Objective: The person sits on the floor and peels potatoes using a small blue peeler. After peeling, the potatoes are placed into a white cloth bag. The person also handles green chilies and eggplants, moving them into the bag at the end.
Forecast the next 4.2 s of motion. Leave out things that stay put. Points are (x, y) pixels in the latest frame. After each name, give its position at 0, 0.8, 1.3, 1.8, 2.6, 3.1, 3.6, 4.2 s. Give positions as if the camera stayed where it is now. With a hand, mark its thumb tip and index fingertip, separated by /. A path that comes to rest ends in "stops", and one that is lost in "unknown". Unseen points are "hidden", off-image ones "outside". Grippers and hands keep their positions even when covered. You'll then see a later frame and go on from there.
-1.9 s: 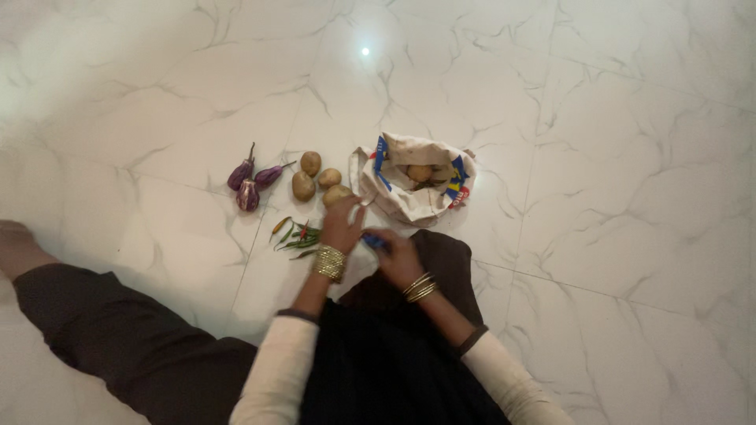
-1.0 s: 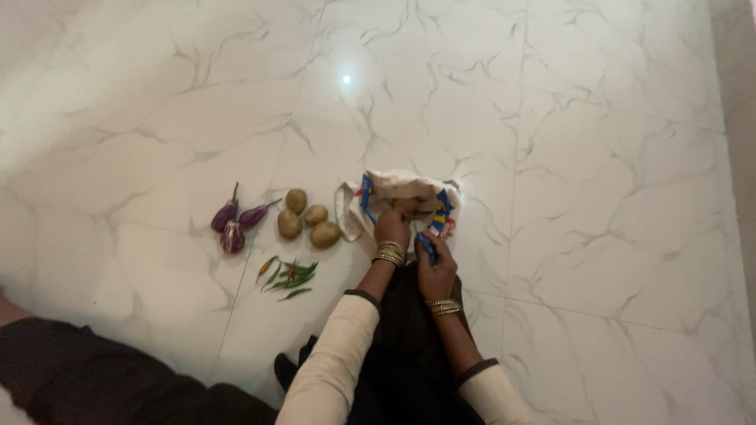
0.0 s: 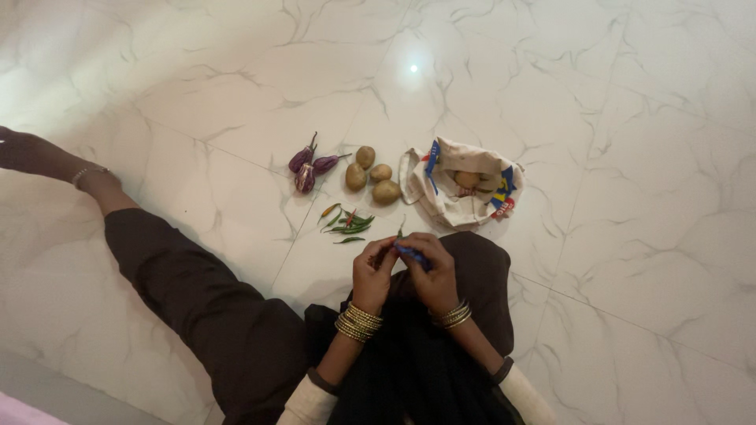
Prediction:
small blue peeler: (412, 255) (411, 266) (414, 260) (417, 254) (426, 253) (428, 253) (415, 257) (417, 259)
orange-green chili: (398, 237) (379, 240) (397, 243) (401, 240) (404, 253) (404, 252) (399, 248) (346, 231)
left hand: (396, 250)/(398, 238) (378, 241)/(371, 232) (395, 248)/(398, 237) (397, 249)/(402, 238) (404, 259)/(407, 243) (404, 258)/(409, 238) (400, 259)/(403, 239) (349, 233)/(343, 224)
right hand: (406, 256)/(403, 243) (403, 267)/(400, 255) (408, 260)/(405, 247) (410, 254)/(408, 241) (421, 251)/(418, 239) (420, 250)/(419, 238) (412, 257)/(410, 245) (412, 260)/(410, 248)

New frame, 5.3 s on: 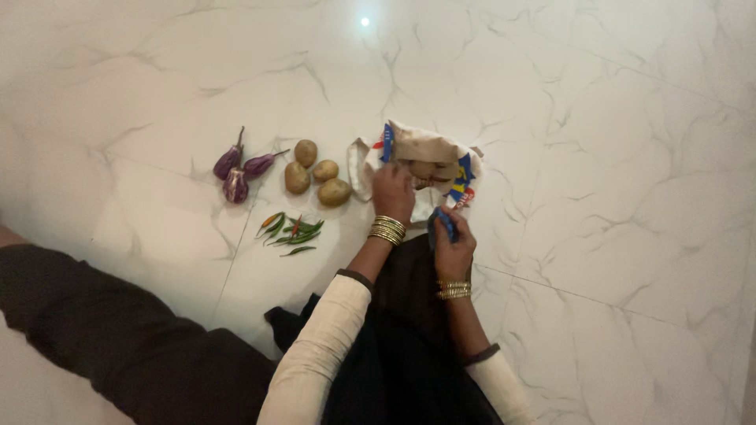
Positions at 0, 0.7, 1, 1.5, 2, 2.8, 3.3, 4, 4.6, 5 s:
small blue peeler: (446, 224) (445, 217) (448, 213) (384, 257) (373, 265) (377, 264) (372, 265) (377, 259) stops
left hand: (406, 182)/(407, 173) (426, 191)/(425, 186) (415, 193)/(416, 183) (367, 251)/(369, 240) (355, 252)/(356, 236) (360, 259)/(359, 239) (356, 256)/(359, 240) (357, 254)/(359, 243) (361, 260)/(361, 245) (362, 259)/(361, 244)
right hand: (438, 222)/(443, 211) (441, 212)/(447, 201) (442, 209)/(448, 198) (379, 257)/(374, 242) (373, 264)/(366, 252) (371, 261)/(366, 249) (368, 266)/(364, 254) (372, 260)/(368, 248) stops

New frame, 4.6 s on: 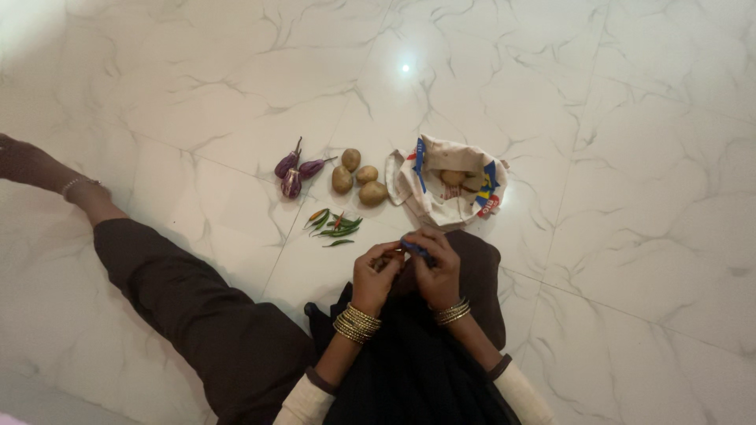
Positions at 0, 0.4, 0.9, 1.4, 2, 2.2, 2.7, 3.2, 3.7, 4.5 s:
small blue peeler: (417, 250) (417, 253) (422, 252) (427, 252) (416, 252) (420, 250) (489, 219) (484, 216) (422, 239) (420, 253)
orange chili: (398, 254) (398, 251) (403, 256) (403, 248) (345, 229) hidden hidden hidden hidden hidden
left hand: (400, 257)/(401, 243) (401, 255)/(402, 241) (407, 263)/(406, 246) (403, 256)/(406, 244) (348, 240)/(342, 232) (345, 228)/(336, 222) (466, 201)/(468, 198) (482, 204)/(480, 203) (409, 235)/(411, 229) (403, 259)/(404, 242)
right hand: (413, 250)/(408, 236) (416, 254)/(410, 238) (416, 252)/(416, 240) (417, 250)/(417, 239) (411, 252)/(410, 241) (415, 248)/(414, 237) (481, 210)/(488, 202) (478, 209)/(485, 201) (417, 238)/(417, 225) (416, 254)/(411, 241)

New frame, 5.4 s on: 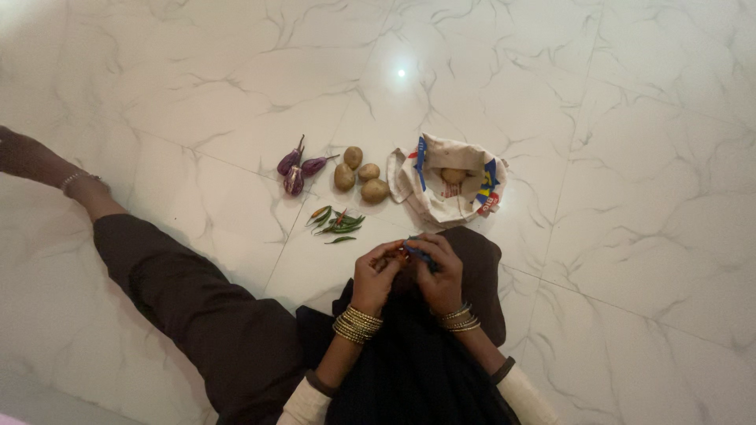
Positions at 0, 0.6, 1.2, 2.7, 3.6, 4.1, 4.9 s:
small blue peeler: (418, 254) (413, 255) (420, 253) (418, 259) (469, 212) (470, 214) (471, 208)
small red-orange chili: (402, 253) (399, 247) (401, 254) (369, 254) hidden hidden hidden
left hand: (401, 259)/(403, 241) (400, 259)/(400, 241) (402, 259)/(404, 244) (373, 260)/(372, 255) (445, 201)/(444, 195) (469, 189)/(464, 162) (451, 192)/(451, 178)
right hand: (419, 259)/(412, 243) (413, 260)/(406, 245) (419, 253)/(414, 239) (414, 257)/(411, 245) (461, 206)/(469, 196) (464, 209)/(472, 201) (466, 203)/(473, 194)

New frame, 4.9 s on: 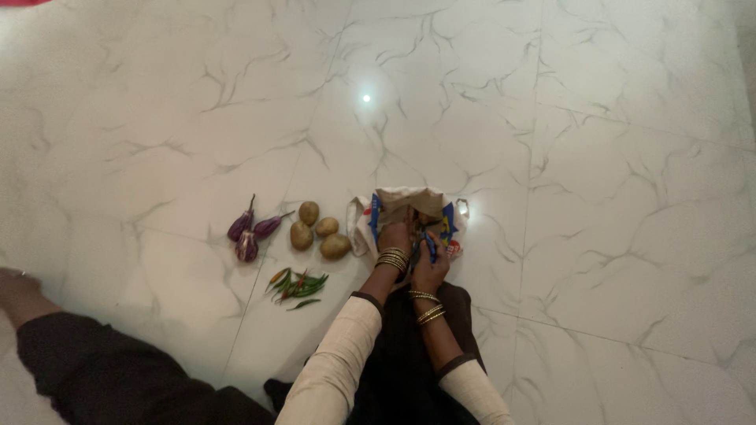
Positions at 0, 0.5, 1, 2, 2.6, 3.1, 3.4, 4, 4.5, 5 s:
small blue peeler: (430, 248) (387, 297) (364, 312) (354, 329) (364, 314) (369, 311) (371, 312) (440, 340) (373, 325) (360, 330)
orange chili with long green stem: hidden (339, 280) (349, 294) (326, 303) (354, 300) (356, 298) (356, 298) (423, 326) (394, 321) (368, 316)
left hand: (410, 231)/(408, 217) (349, 275)/(344, 271) (348, 299)/(347, 283) (334, 304)/(329, 301) (354, 311)/(354, 295) (357, 300)/(359, 288) (360, 302)/(361, 288) (424, 336)/(425, 311) (361, 320)/(362, 299) (344, 328)/(342, 307)
right hand: (424, 244)/(429, 234) (379, 294)/(380, 283) (355, 306)/(355, 295) (349, 324)/(346, 313) (358, 311)/(356, 298) (361, 306)/(358, 293) (365, 310)/(364, 297) (425, 330)/(429, 316) (362, 325)/(358, 308) (354, 329)/(346, 317)

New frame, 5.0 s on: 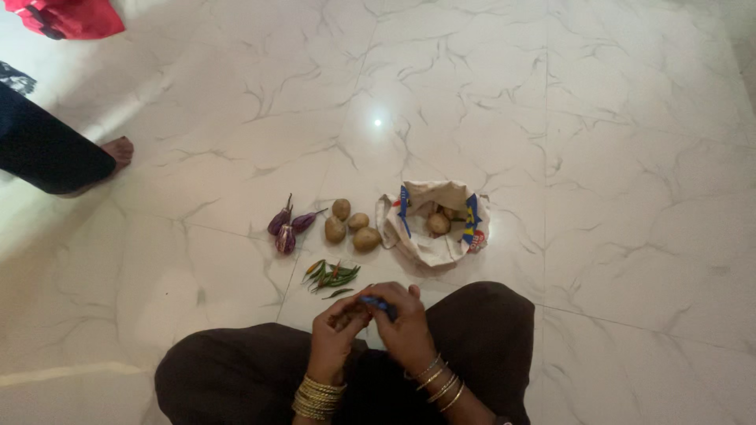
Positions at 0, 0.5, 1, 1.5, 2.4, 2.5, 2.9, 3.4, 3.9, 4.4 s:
small blue peeler: (378, 306) (380, 294) (368, 300) (365, 296) (379, 291) (381, 289) (375, 291) (376, 291) (380, 283) (374, 288)
orange chili with long green stem: (387, 299) (365, 296) (356, 289) (354, 284) (363, 286) (364, 285) (357, 285) (362, 285) (362, 284) (357, 278)
left hand: (364, 312)/(362, 294) (368, 302)/(363, 284) (359, 299)/(357, 285) (355, 296)/(351, 280) (363, 297)/(363, 282) (368, 299)/(363, 281) (361, 293)/(359, 279) (365, 295)/(359, 282) (365, 293)/(364, 282) (354, 281)/(353, 271)
right hand: (373, 305)/(365, 293) (371, 292)/(368, 281) (361, 298)/(356, 287) (360, 295)/(351, 284) (371, 290)/(368, 279) (370, 289)/(369, 279) (367, 290)/(365, 280) (366, 291)/(363, 282) (371, 281)/(368, 274) (364, 288)/(361, 278)

